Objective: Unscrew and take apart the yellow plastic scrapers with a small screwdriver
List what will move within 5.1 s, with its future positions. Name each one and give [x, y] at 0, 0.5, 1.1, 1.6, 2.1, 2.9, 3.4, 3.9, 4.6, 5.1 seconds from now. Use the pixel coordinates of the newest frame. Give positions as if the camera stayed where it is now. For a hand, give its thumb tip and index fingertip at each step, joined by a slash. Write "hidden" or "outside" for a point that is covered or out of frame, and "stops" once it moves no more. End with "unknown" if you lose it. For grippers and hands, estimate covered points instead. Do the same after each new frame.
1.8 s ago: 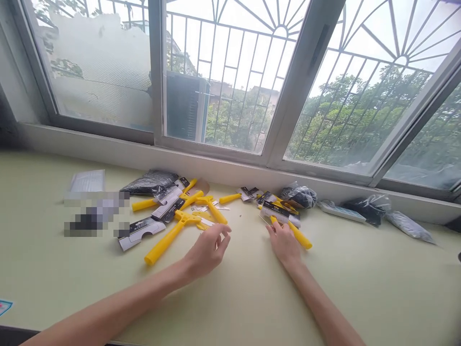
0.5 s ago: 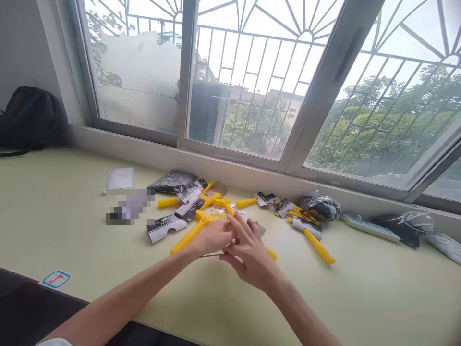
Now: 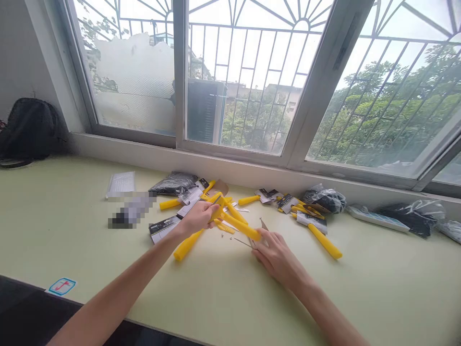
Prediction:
yellow plastic scraper: [235, 222] [216, 200] [229, 282] [224, 285] [225, 285] [222, 268] stops
small metal screwdriver: [247, 244] [246, 191] [273, 240] [270, 247] [269, 248] [257, 232] [257, 233] stops
black and white cardboard sleeve: [263, 228] [239, 199] [234, 195] stops
left hand: [225, 206]/[219, 217] [195, 186]/[194, 182] [256, 250]/[252, 245] [255, 256]/[254, 247] [253, 255]/[253, 248] [243, 242]/[242, 235] stops
right hand: [256, 249]/[255, 252] [247, 194]/[244, 205] [282, 236]/[283, 244] [278, 244]/[275, 250] [277, 247]/[272, 251] [258, 226]/[265, 241] [258, 229]/[258, 231] [255, 234]/[257, 234] [259, 231]/[264, 247] [260, 230]/[260, 243]

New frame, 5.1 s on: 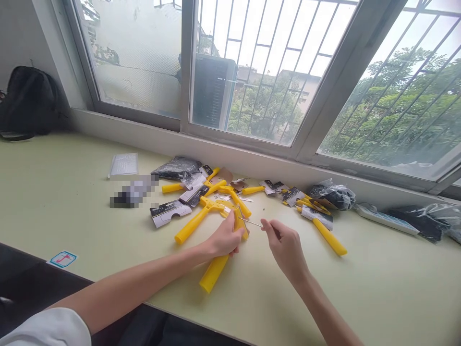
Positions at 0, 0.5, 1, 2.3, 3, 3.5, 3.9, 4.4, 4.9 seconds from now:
yellow plastic scraper: [222, 256] [221, 256] [220, 254] [215, 222] [221, 245] [219, 243] stops
small metal screwdriver: [260, 227] [259, 224] [259, 223] [274, 216] [266, 230] [264, 229] [258, 230] stops
left hand: [247, 230]/[243, 224] [247, 230]/[242, 224] [246, 231]/[242, 222] [235, 199]/[234, 198] [244, 216]/[241, 218] [244, 214]/[241, 217] [243, 217]/[239, 220] stops
right hand: [264, 221]/[263, 233] [265, 222]/[262, 226] [264, 222]/[260, 226] [277, 218]/[276, 224] [265, 230]/[268, 238] [264, 229]/[269, 239] [263, 230]/[267, 242] [259, 228]/[265, 241] [261, 225]/[260, 233]

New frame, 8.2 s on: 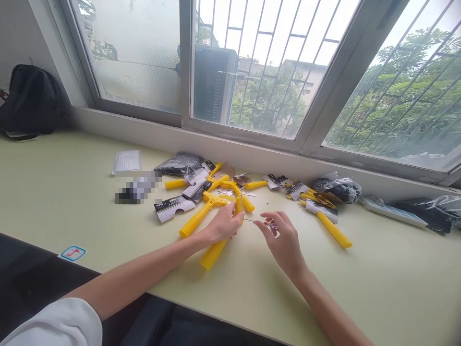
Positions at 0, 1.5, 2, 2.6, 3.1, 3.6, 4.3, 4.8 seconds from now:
right hand: [261, 220]/[261, 220] [262, 221]/[261, 229] [260, 223]/[258, 220] [257, 223]/[260, 229] [257, 224]/[262, 229] [259, 224]/[258, 226] [270, 213]/[264, 226] [262, 221]/[263, 223]

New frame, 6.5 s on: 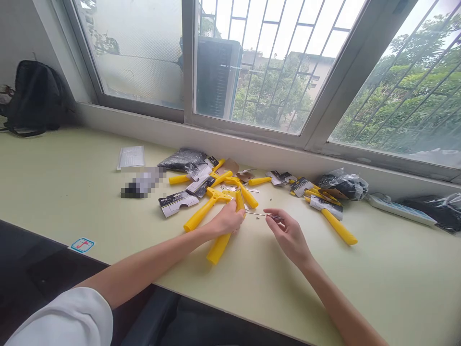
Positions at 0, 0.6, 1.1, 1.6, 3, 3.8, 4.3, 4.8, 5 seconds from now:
yellow plastic scraper: [225, 235] [224, 235] [224, 235] [224, 234] [224, 236] [225, 234] [224, 233] [228, 211] [229, 203]
right hand: [266, 215]/[264, 213] [265, 216]/[264, 220] [264, 217]/[261, 216] [263, 217]/[262, 215] [264, 216]/[264, 224] [270, 213]/[265, 214] [267, 215]/[264, 218] [265, 215]/[266, 224] [271, 212]/[272, 221]

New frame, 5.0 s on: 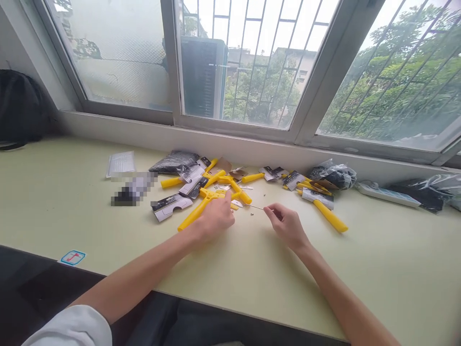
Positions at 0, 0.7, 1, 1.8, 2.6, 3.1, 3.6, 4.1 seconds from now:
yellow plastic scraper: [223, 203] [206, 189] stops
small metal screwdriver: [264, 210] [291, 198] [332, 207] [313, 199] [331, 200] [311, 205] [282, 212] [277, 220]
yellow plastic scraper: [257, 176] [257, 176] [257, 176] [278, 201] [290, 209] [273, 228] [229, 247] [229, 247]
black and white cardboard sleeve: [272, 174] [272, 174] [272, 174] [286, 206] [270, 216] [219, 174] stops
left hand: [229, 214]/[231, 197] [223, 183]/[222, 179] [248, 186]/[246, 180] [269, 207]/[269, 205] [270, 237]/[276, 198] [278, 209]/[271, 211] [258, 227]/[253, 215] [253, 224]/[248, 207]
right hand: [264, 207]/[266, 216] [297, 200]/[291, 201] [328, 204]/[330, 205] [312, 194]/[306, 205] [323, 196]/[316, 209] [300, 204]/[297, 220] [286, 218]/[278, 215] [282, 223]/[274, 225]

